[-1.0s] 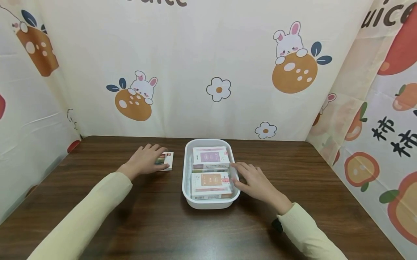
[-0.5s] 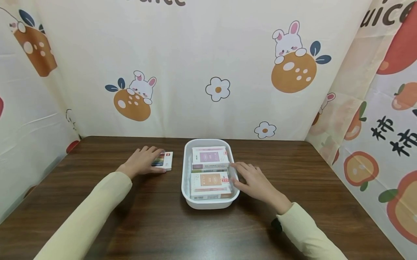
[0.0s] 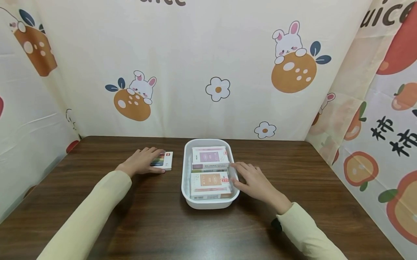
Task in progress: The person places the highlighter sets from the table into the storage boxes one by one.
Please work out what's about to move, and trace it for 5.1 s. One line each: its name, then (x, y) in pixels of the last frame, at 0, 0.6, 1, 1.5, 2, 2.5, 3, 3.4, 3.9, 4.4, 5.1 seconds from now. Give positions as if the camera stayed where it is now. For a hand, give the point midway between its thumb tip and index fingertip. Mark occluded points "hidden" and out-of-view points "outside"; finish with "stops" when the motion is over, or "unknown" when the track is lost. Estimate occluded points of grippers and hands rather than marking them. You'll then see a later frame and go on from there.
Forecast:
white highlighter box with rainbow print: (161, 161) (161, 161) (161, 160) (162, 158) (165, 154) (170, 153) (179, 156) (188, 163) (198, 169) (208, 172) (213, 176)
left hand: (163, 162) (163, 162) (164, 161) (166, 159) (170, 155) (176, 155) (185, 158) (194, 166) (205, 171) (215, 174) (222, 179)

